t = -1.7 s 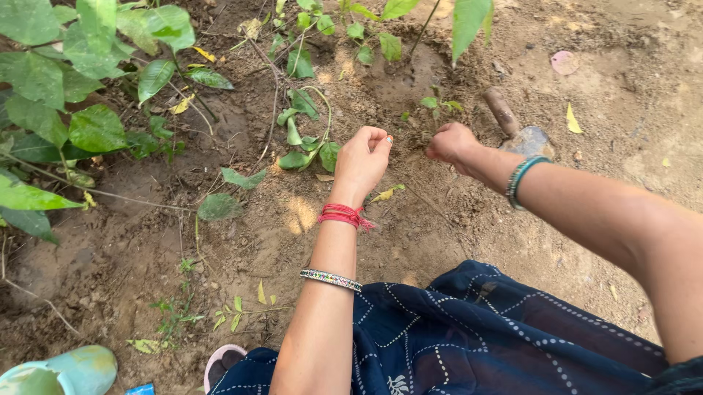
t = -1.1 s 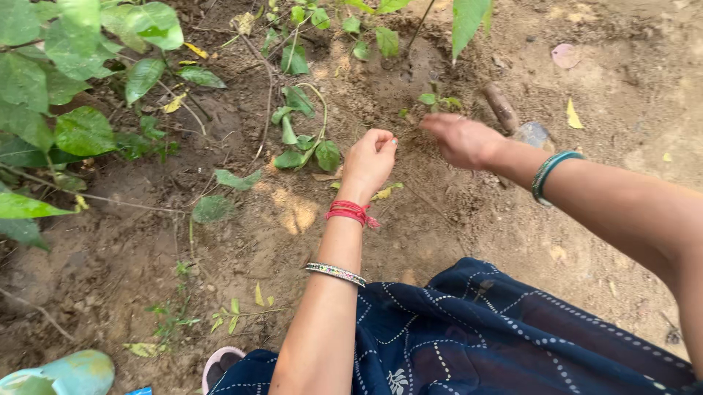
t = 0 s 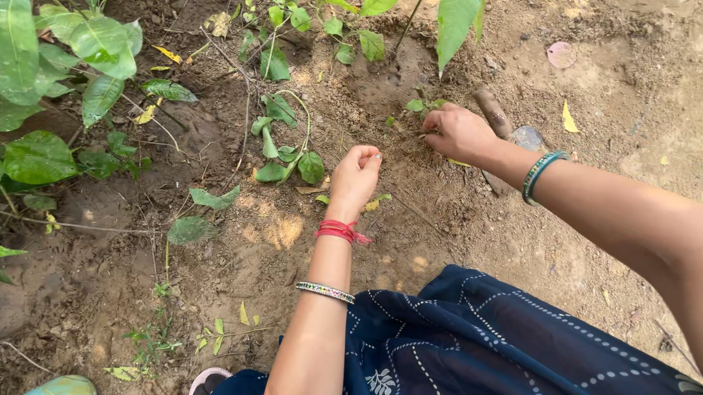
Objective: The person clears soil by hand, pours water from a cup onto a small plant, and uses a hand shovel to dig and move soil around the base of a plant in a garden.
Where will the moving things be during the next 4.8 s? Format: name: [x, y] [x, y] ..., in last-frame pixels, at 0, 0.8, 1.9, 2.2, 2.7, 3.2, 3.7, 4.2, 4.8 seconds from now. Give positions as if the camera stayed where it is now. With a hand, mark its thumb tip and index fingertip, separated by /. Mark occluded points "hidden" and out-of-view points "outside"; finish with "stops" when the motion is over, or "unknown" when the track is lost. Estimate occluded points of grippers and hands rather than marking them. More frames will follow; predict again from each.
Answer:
right hand: [428, 139]/[427, 130] [424, 142]/[410, 123] [418, 138]/[398, 121] [424, 141]/[401, 118] [416, 126]/[403, 104] [416, 139]/[396, 112] [416, 139]/[393, 113] [425, 153]/[402, 132] [447, 159]/[431, 161]

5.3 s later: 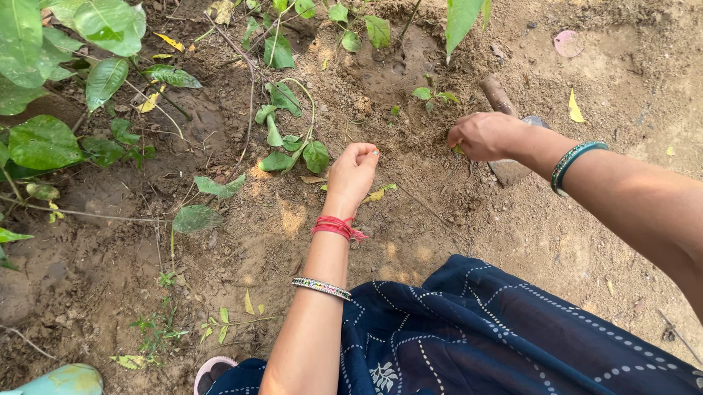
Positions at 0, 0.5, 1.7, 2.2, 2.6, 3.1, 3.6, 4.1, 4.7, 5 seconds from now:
right hand: [464, 142]/[450, 145] [470, 114]/[461, 104] [474, 116]/[449, 99] [425, 158]/[407, 154] [408, 135]/[396, 131] [436, 135]/[422, 133] [445, 143]/[426, 141] [434, 132]/[411, 111] [448, 127]/[426, 109] [453, 133]/[430, 115]

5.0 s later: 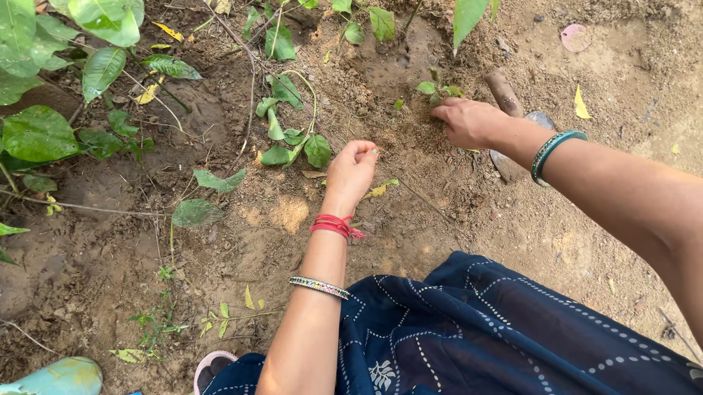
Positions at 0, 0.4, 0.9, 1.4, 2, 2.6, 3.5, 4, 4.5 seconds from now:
left hand: [374, 153]/[373, 150] [377, 152]/[375, 149] [381, 153]/[378, 150] [379, 154]/[377, 150] [373, 152]/[371, 151] [377, 150]/[376, 147] [387, 148]/[385, 146] stops
right hand: [456, 129]/[433, 111] [460, 136]/[443, 133] [436, 148]/[421, 144] [420, 141]/[404, 135] [402, 140]/[390, 128] [426, 146]/[409, 142] [459, 154]/[444, 155] [481, 142]/[464, 141] [484, 140]/[461, 133]

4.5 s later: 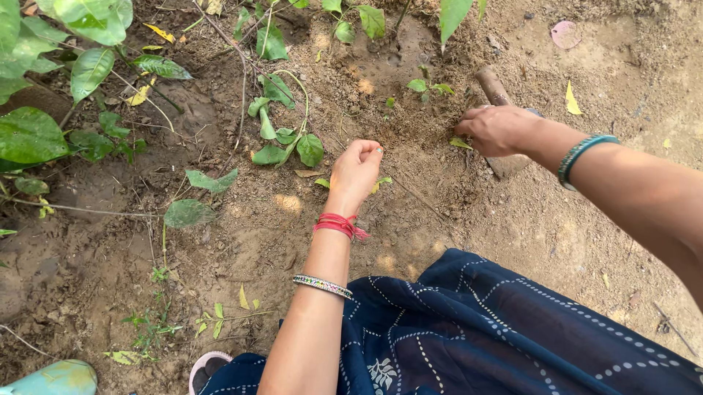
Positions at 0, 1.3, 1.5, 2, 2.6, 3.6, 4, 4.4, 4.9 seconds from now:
left hand: [379, 152]/[376, 149] [371, 151]/[368, 149] [363, 151]/[361, 150] [315, 156]/[314, 152] [316, 176]/[317, 171] [311, 172]/[312, 169] [309, 171]/[309, 168] [306, 167]/[306, 163] [302, 168]/[301, 166]
right hand: [479, 138]/[456, 131] [468, 133]/[454, 120] [440, 130]/[422, 117] [389, 95]/[377, 91] [377, 107]/[360, 88] [341, 94]/[333, 73] [317, 104]/[315, 90] [320, 77]/[313, 62] [303, 85]/[302, 70]

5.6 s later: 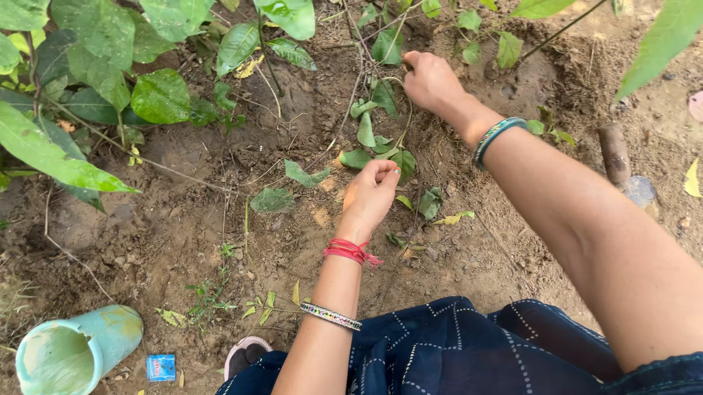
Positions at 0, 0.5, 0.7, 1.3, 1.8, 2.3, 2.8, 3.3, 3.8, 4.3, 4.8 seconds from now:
right hand: [415, 74]/[409, 59] [469, 92]/[451, 73] [463, 92]/[448, 67] [454, 99]/[443, 80] [432, 104]/[429, 90] [445, 53]/[447, 49] [458, 56]/[442, 56] [469, 50]/[445, 47] [470, 53]/[451, 53] [445, 41]/[429, 36] [420, 82]/[420, 75]

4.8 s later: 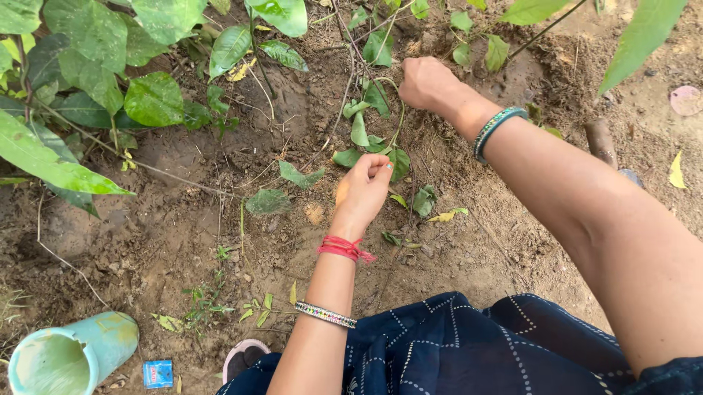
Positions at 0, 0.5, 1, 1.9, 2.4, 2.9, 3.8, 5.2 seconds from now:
left hand: [389, 167]/[386, 162] [402, 168]/[399, 163] [400, 169]/[396, 164] [402, 170]/[398, 166] [398, 171]/[394, 167] [395, 168]/[391, 164] [390, 166]/[386, 162] [399, 198]/[396, 191]
right hand: [412, 81]/[412, 74] [465, 86]/[454, 69] [470, 90]/[456, 64] [432, 89]/[418, 68] [439, 89]/[427, 76] [431, 75]/[419, 61] [412, 73]/[409, 65] [458, 99]/[434, 79]

